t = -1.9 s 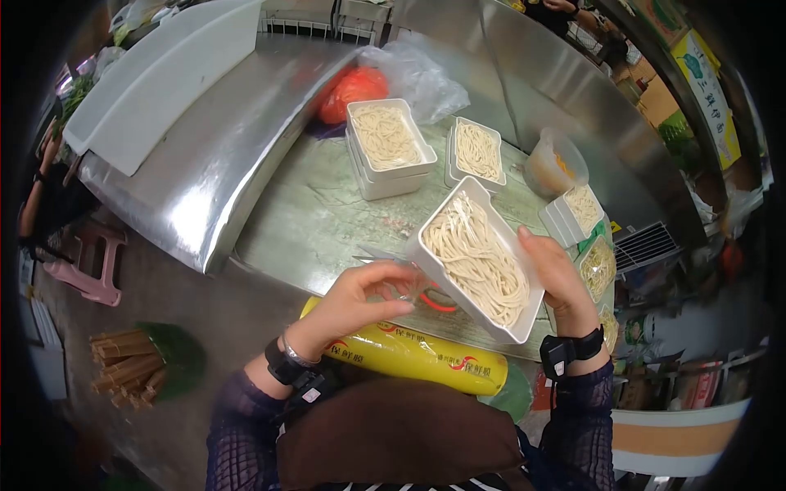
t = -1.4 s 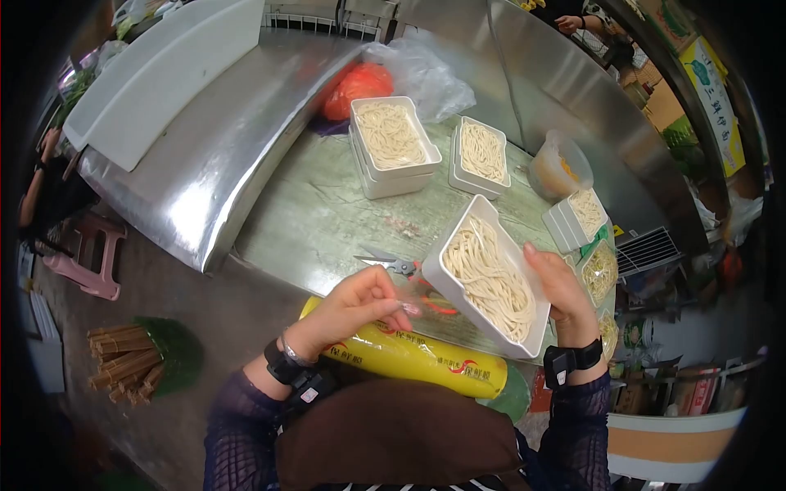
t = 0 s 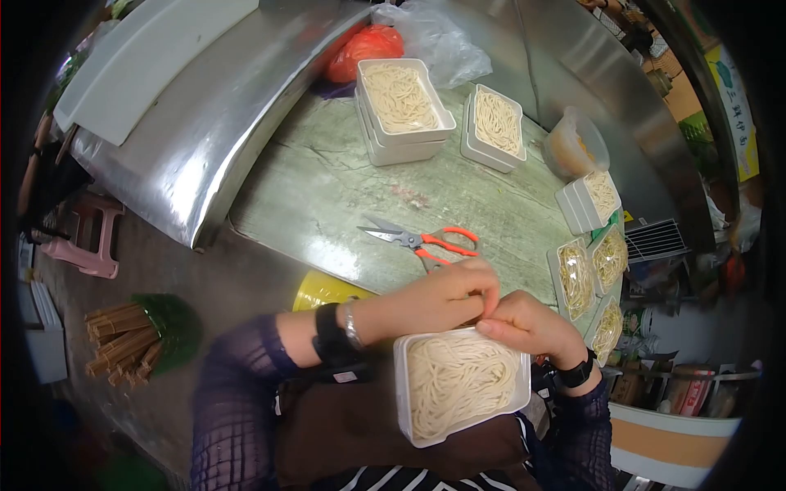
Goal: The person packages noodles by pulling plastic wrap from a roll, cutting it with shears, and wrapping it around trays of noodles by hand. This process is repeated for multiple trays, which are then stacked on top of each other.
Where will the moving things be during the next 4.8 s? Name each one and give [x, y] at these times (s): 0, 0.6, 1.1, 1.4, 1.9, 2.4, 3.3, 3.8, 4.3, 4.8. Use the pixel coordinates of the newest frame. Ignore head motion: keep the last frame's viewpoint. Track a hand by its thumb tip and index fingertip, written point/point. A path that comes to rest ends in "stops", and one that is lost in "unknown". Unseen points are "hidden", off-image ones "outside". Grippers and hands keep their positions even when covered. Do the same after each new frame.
white tray of noodles: [462, 382] [430, 332] [415, 360] [427, 354] [443, 91] [405, 85] stops
white tray of noodles: [499, 123] [499, 123] [499, 123] [499, 123] [499, 123] [499, 123] [500, 127] [496, 119] [508, 305] [430, 271]
orange-handled shears: [425, 243] [425, 243] [425, 243] [425, 243] [425, 243] [425, 243] [425, 248] [427, 245] [436, 213] [504, 210]
left hand: [480, 309]/[485, 314] [409, 240]/[426, 236] [460, 310]/[455, 309] [468, 288]/[478, 261] [361, 232]/[364, 218] [362, 229]/[364, 220] [384, 256]/[383, 241] [384, 256]/[385, 241] [394, 223]/[395, 216] [451, 225]/[461, 208]
right hand: [481, 331]/[484, 335] [466, 303]/[468, 315] [442, 318]/[453, 328] [468, 319]/[470, 314] [500, 105]/[484, 114] [456, 89]/[451, 103] [507, 162]/[527, 146] [494, 140]/[531, 122] [523, 357]/[537, 285] [458, 318]/[455, 248]

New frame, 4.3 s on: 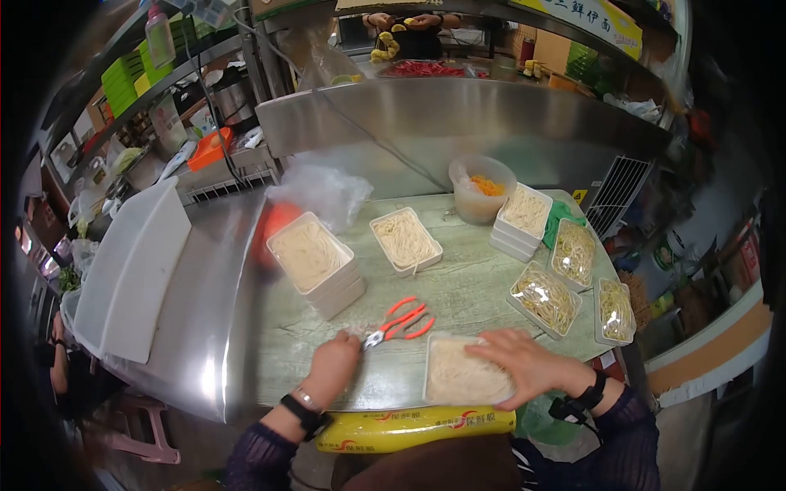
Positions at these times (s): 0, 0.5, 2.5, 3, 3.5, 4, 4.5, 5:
white tray of noodles: [469, 371] [398, 376] [402, 369] stops
orange-handled shears: [388, 329] [438, 293] stops
left hand: [356, 355]/[353, 351] [371, 347]/[373, 332] unknown
right hand: [500, 405]/[471, 348] [433, 401]/[396, 355] unknown

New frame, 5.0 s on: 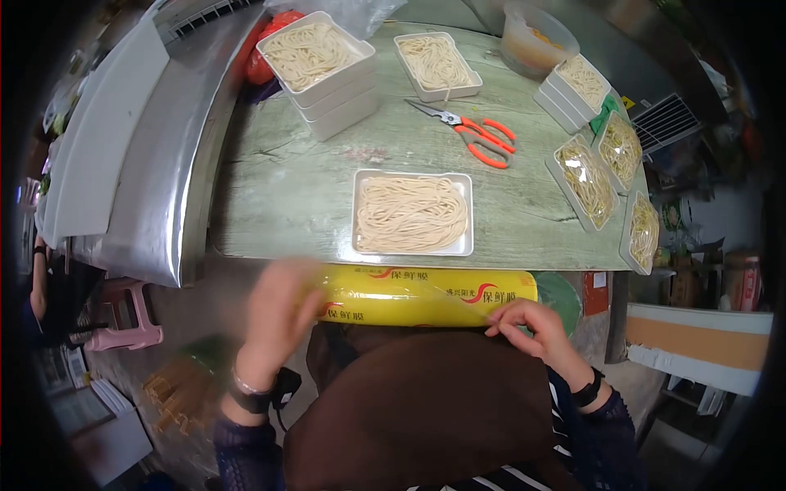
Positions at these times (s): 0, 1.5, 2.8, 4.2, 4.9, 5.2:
white tray of noodles: [413, 214] [413, 214] [413, 214] [413, 214] [417, 236] [417, 234]
left hand: [318, 295]/[317, 263] [330, 298]/[325, 296] [297, 343]/[291, 340] [359, 146]/[353, 167] [365, 200]/[377, 197] [359, 201]/[373, 214]
right hand: [502, 332]/[503, 329] [506, 331]/[510, 328] [545, 337]/[552, 329] [470, 154]/[473, 159] [466, 205]/[455, 206] [471, 206]/[458, 211]

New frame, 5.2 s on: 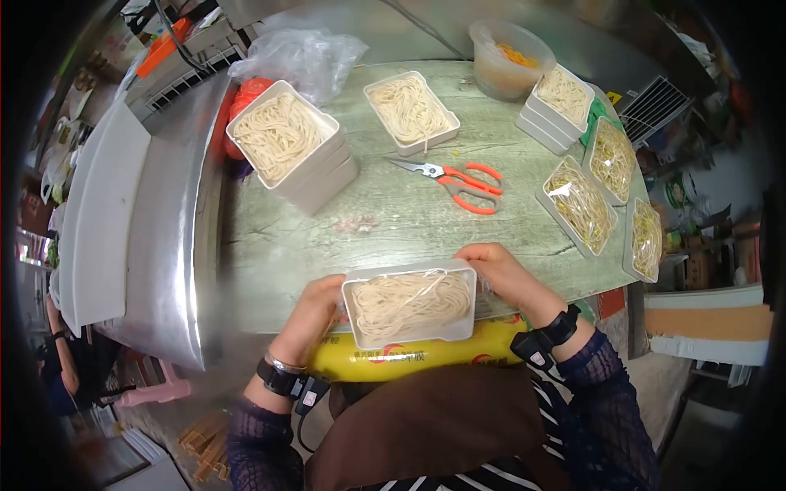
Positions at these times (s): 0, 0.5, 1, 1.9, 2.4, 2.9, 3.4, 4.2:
white tray of noodles: [410, 304] [411, 307] [411, 331] [429, 452] [441, 412] [445, 407] stops
left hand: [351, 281]/[367, 289] [349, 287]/[366, 289] [341, 295]/[373, 298] [414, 376]/[434, 351] [388, 370]/[413, 331] [381, 379]/[404, 335] [378, 372]/[394, 329] [388, 364]/[402, 326]
right hand: [461, 265]/[450, 270] [471, 273]/[459, 286] [461, 272]/[436, 295] [478, 348]/[446, 364] [508, 355]/[508, 325] [491, 278]/[481, 288] [501, 265]/[484, 287] [505, 285]/[500, 288]

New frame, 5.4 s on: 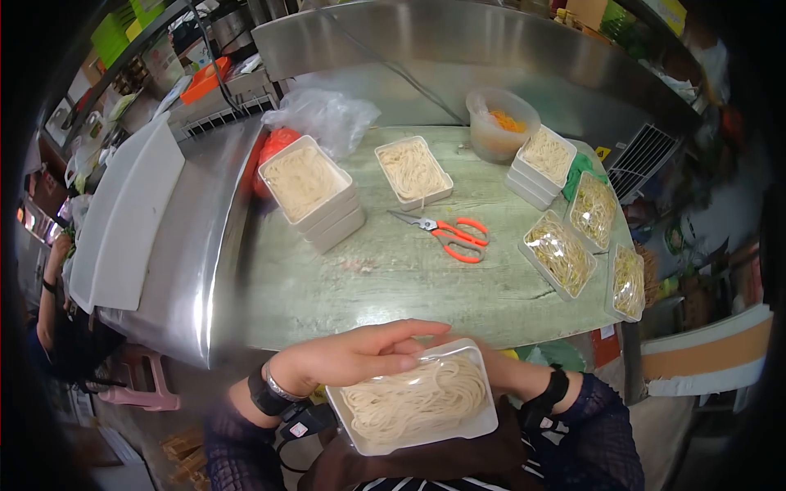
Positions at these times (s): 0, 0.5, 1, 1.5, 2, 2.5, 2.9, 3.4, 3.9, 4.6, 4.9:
white tray of noodles: [411, 398] [376, 354] [391, 322] [391, 318] [397, 358] [430, 393] [427, 395] [402, 412] [407, 376] [405, 368] [405, 365]
left hand: [418, 364]/[445, 333] [364, 319]/[381, 314] [386, 301]/[405, 298] [385, 298]/[406, 295] [388, 322]/[406, 312] [423, 352]/[434, 338] [424, 359]/[444, 339] [410, 358]/[429, 325] [324, 372]/[314, 358] [317, 327]/[338, 335] [301, 338]/[311, 347]
right hand: [427, 368]/[416, 362] [441, 112]/[436, 109] [431, 102]/[433, 97] [427, 106]/[426, 109] [520, 207]/[505, 212] [592, 364]/[592, 365] [570, 327]/[560, 322] [397, 368]/[414, 359] [416, 330]/[410, 331] [413, 326]/[411, 327] [416, 323]/[413, 325]

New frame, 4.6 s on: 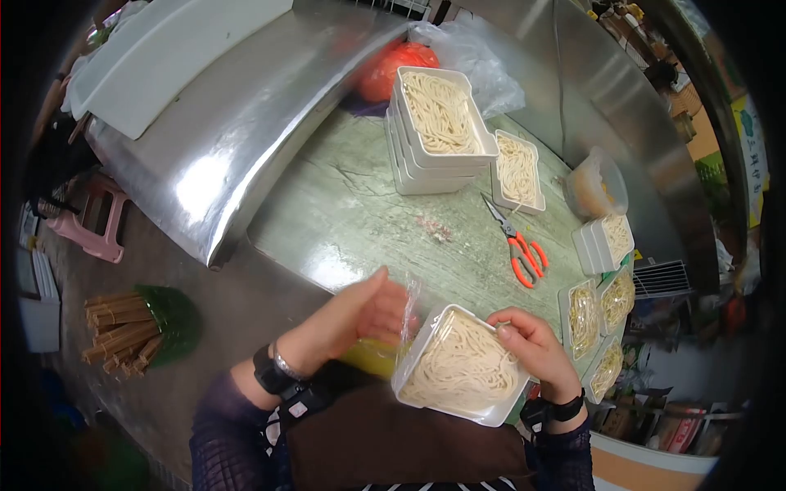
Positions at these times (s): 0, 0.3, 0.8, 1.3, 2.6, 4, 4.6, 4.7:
white tray of noodles: [464, 366] [461, 361] [452, 363] [440, 373] [446, 369] [508, 294] [517, 284] [518, 281]
orange-handled shears: [516, 242] [516, 242] [516, 242] [516, 242] [516, 242] [526, 411] [441, 372] [420, 361]
left hand: [392, 281]/[409, 301] [374, 289]/[380, 304] [382, 285]/[387, 299] [454, 346]/[457, 344] [413, 318]/[421, 320] [479, 227]/[496, 236] [478, 207]/[495, 221] [473, 203]/[494, 216]
right hand: [498, 331]/[487, 328] [499, 328]/[487, 326] [496, 332]/[483, 327] [479, 342]/[469, 335] [477, 336]/[468, 334] [524, 434]/[541, 398] [451, 400]/[461, 360] [431, 388]/[440, 347]

